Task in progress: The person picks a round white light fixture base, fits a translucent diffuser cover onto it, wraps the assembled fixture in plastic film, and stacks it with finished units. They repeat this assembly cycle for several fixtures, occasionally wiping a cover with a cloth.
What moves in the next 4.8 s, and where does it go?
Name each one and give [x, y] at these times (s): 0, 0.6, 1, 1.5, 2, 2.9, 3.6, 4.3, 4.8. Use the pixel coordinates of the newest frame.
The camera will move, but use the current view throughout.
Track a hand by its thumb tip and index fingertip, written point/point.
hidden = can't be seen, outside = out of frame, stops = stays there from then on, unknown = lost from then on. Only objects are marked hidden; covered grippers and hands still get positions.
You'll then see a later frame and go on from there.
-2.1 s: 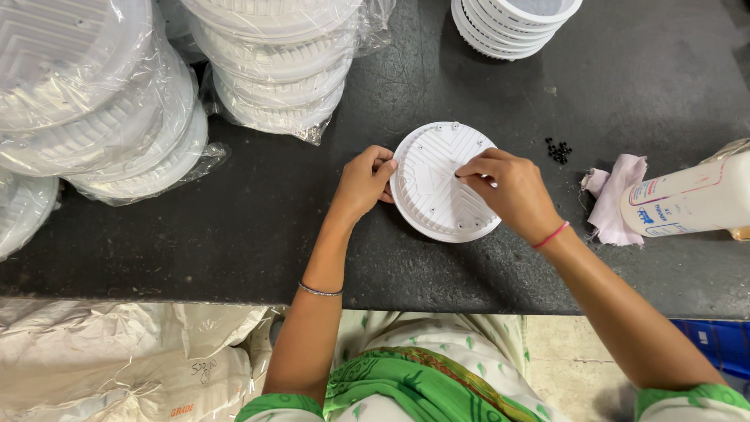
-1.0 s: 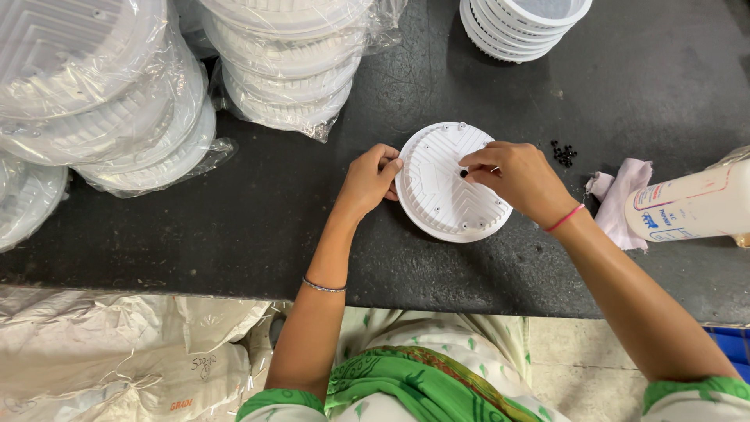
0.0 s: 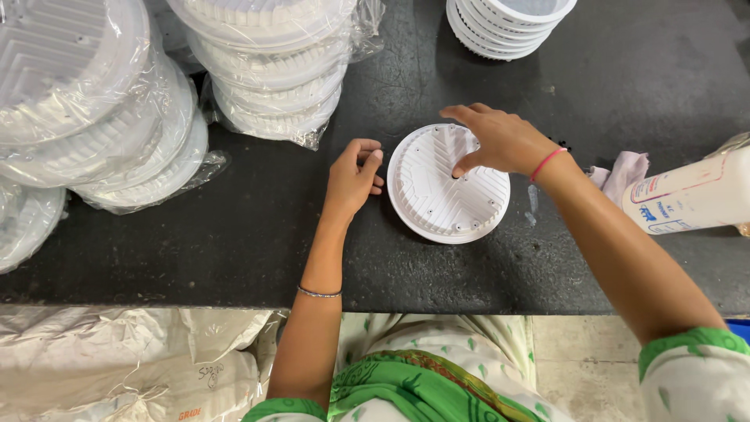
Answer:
round white ribbed fixture base: [449, 183] [449, 183] [475, 195] [542, 179] [490, 182] [461, 182] [434, 149] outside outside
small black grommet: [455, 177] [468, 184] [477, 188] [526, 204] [478, 183] [454, 184] [429, 153] outside outside
left hand: [379, 153]/[380, 147] [375, 146]/[374, 141] [428, 202]/[414, 184] [435, 186]/[424, 134] [373, 151]/[418, 126] [385, 174]/[400, 141] [353, 150]/[360, 123] [354, 214]/[347, 194] [354, 212]/[350, 194]
right hand: [456, 179]/[444, 112] [452, 182]/[437, 110] [528, 171]/[521, 158] [659, 174]/[597, 153] [639, 160]/[560, 116] [602, 134]/[528, 101] [458, 224]/[444, 204] outside [516, 25]/outside

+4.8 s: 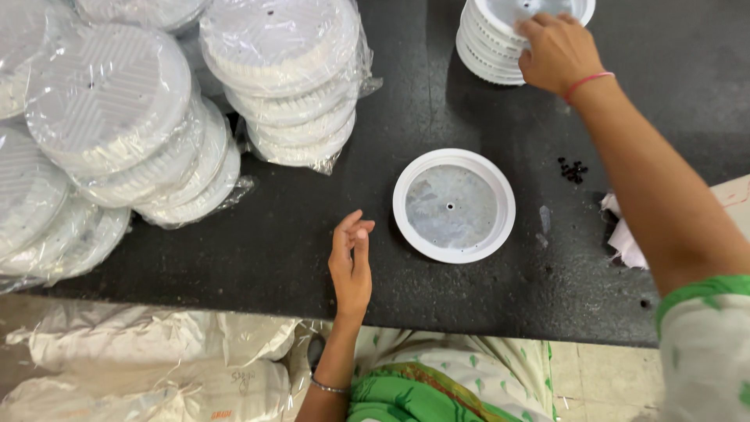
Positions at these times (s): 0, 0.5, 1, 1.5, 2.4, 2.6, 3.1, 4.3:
round white ribbed fixture base: [454, 205] [454, 205] [462, 209] [437, 212] [440, 216] stops
small black grommet: hidden hidden hidden hidden [567, 184] [493, 194] [447, 208] hidden
left hand: [360, 230]/[359, 214] [340, 218]/[345, 204] [406, 228]/[419, 225] [389, 200]/[395, 194] [385, 201]/[389, 193] [388, 202]/[390, 192] stops
right hand: [521, 51]/[521, 27] [529, 210]/[518, 195] [579, 216]/[575, 207] [576, 182]/[581, 176] [565, 189]/[572, 181] [502, 203]/[500, 190] [453, 217]/[451, 204] [449, 217]/[421, 155]

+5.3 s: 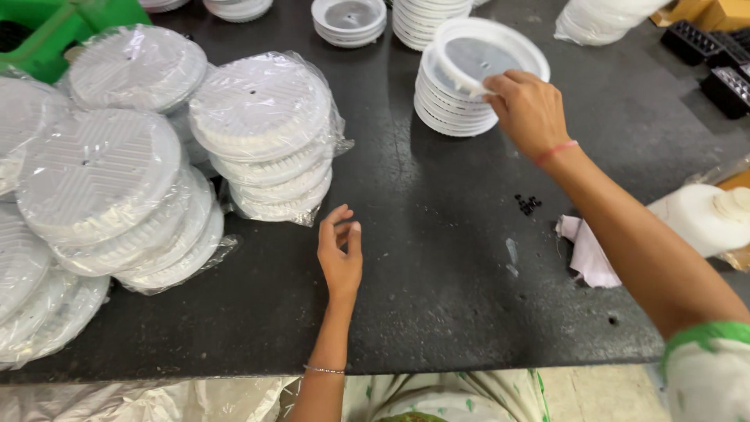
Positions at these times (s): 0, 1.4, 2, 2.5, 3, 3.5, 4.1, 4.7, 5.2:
round white ribbed fixture base: [490, 59] [477, 73] stops
round white ribbed fixture base: [260, 101] [257, 99] [374, 217] [385, 240] [360, 243] [377, 248] [417, 259] [431, 271] [446, 253]
round white ribbed fixture base: hidden [272, 133] [395, 216] [402, 240] [387, 241] [402, 244] [435, 250] [441, 259] [440, 260]
clear plastic bag: [264, 105] [266, 107] [380, 215] [391, 243] [376, 245] [393, 246] [437, 255] [444, 267] [364, 278]
left hand: [355, 225]/[345, 207] [250, 135]/[215, 131] [392, 235]/[346, 189] [377, 230]/[375, 213] [321, 228]/[324, 225] [371, 233]/[353, 209] [394, 210]/[391, 207] [364, 236]/[358, 228] [278, 256]/[284, 255]
right hand: [485, 97]/[487, 87] [322, 83]/[322, 91] [395, 242]/[397, 181] [394, 244]/[389, 221] [405, 224]/[406, 219] [416, 230]/[409, 201] [449, 240]/[442, 230] [453, 265]/[454, 226] [478, 241]/[477, 220]

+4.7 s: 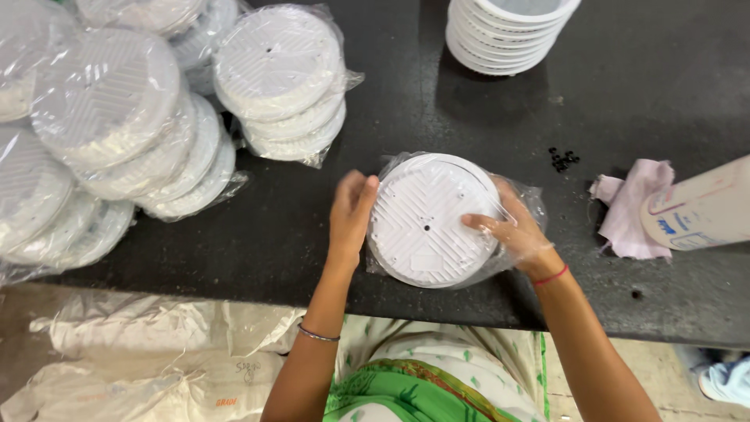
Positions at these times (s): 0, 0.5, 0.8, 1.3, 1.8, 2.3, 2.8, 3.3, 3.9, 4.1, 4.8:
round white ribbed fixture base: [431, 223] [448, 205] [442, 183] [435, 177] [425, 185] [425, 185] [425, 185] [435, 188] [409, 200] stops
round white ribbed fixture base: [443, 211] [441, 212] [438, 194] [434, 187] [421, 194] [421, 194] [421, 194] [430, 196] hidden hidden hidden
clear plastic bag: [451, 220] [372, 224] [368, 240] [211, 334] hidden hidden hidden hidden hidden hidden hidden
left hand: [373, 181]/[370, 173] [287, 196]/[293, 195] [346, 249]/[331, 228] [213, 337]/[214, 322] [274, 261]/[268, 254] [295, 262]/[285, 255] [266, 294]/[250, 284] [263, 341]/[265, 337] [361, 167]/[364, 164] stops
right hand: [465, 220]/[472, 177] [496, 195]/[500, 173] [499, 172]/[503, 159] [511, 165]/[506, 164] [588, 200]/[588, 201] [567, 222]/[559, 218] [508, 218]/[504, 207] [486, 222]/[484, 197] [452, 138]/[448, 131] [524, 140]/[524, 138] [555, 162]/[557, 153]

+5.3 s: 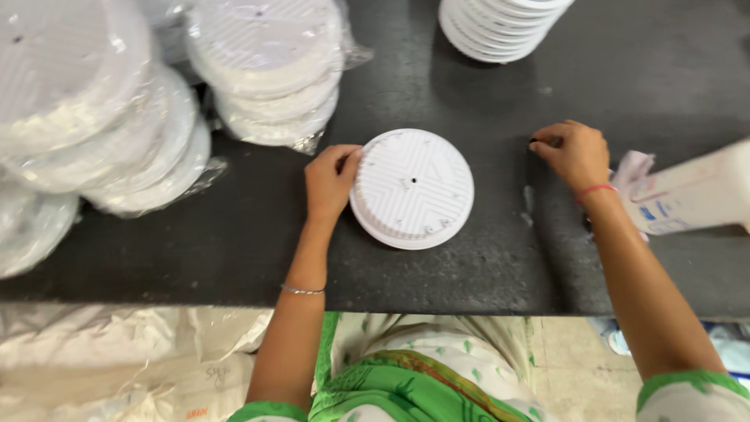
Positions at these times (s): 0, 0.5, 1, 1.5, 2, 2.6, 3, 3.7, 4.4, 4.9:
round white ribbed fixture base: [412, 188] [410, 186] [409, 186] [411, 186] [411, 187] [454, 201] [488, 183] [457, 196] [461, 204] [457, 198]
small black grommet: [532, 142] [418, 178] [418, 178] [420, 181] [436, 187] [456, 194] [483, 187] [442, 196] stops
left hand: [358, 151]/[357, 147] [362, 151]/[361, 147] [362, 150]/[362, 148] [361, 152]/[362, 148] [362, 152]/[362, 148] [407, 213]/[387, 193] [413, 197]/[390, 160] [341, 182]/[383, 157] [358, 189]/[387, 164] [361, 190]/[377, 163]
right hand: [529, 144]/[534, 133] [423, 184]/[416, 172] [425, 184]/[416, 173] [423, 183]/[393, 128] [421, 185]/[390, 131] [513, 181]/[489, 177] [578, 171]/[523, 159] [571, 162]/[492, 139] [575, 153]/[497, 129] [594, 140]/[516, 110]

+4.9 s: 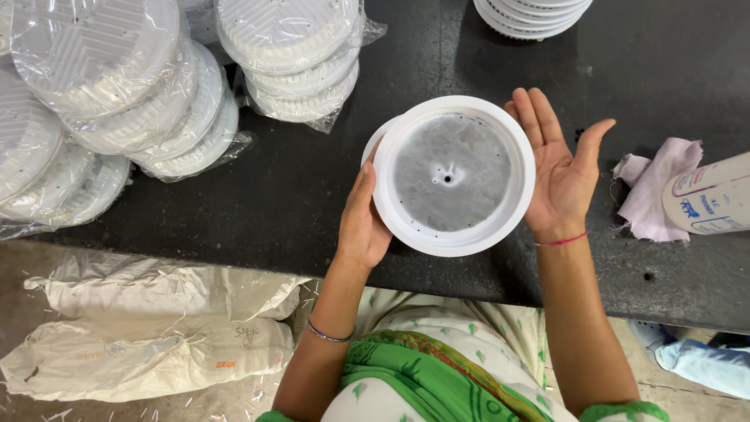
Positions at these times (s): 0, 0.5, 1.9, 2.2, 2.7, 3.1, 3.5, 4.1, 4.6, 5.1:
round white ribbed fixture base: [452, 176] [429, 116] hidden hidden hidden hidden hidden hidden hidden hidden
round white ribbed fixture base: [377, 147] [377, 147] [377, 147] [377, 147] [377, 147] [488, 162] [441, 165] [426, 160] [413, 161] [413, 163]
small black grommet: [448, 179] [426, 119] hidden hidden hidden hidden hidden hidden hidden hidden
small black grommet: hidden hidden hidden hidden hidden hidden hidden [510, 144] [447, 160] [447, 160]
left hand: [368, 166]/[388, 142] [347, 135]/[354, 104] [322, 201]/[321, 178] [352, 205]/[360, 179] [362, 203]/[378, 180] [402, 196]/[407, 185] [381, 140]/[384, 131] [391, 137]/[396, 133] [399, 136]/[402, 132] [401, 135]/[402, 130]
right hand: [619, 121]/[536, 89] [471, 192]/[447, 170] [591, 42]/[585, 32] [576, 152]/[571, 145] [560, 166]/[555, 160] [562, 165]/[557, 158] [601, 140]/[603, 130] [519, 151]/[522, 141] [456, 162]/[452, 155] [457, 163]/[451, 155]

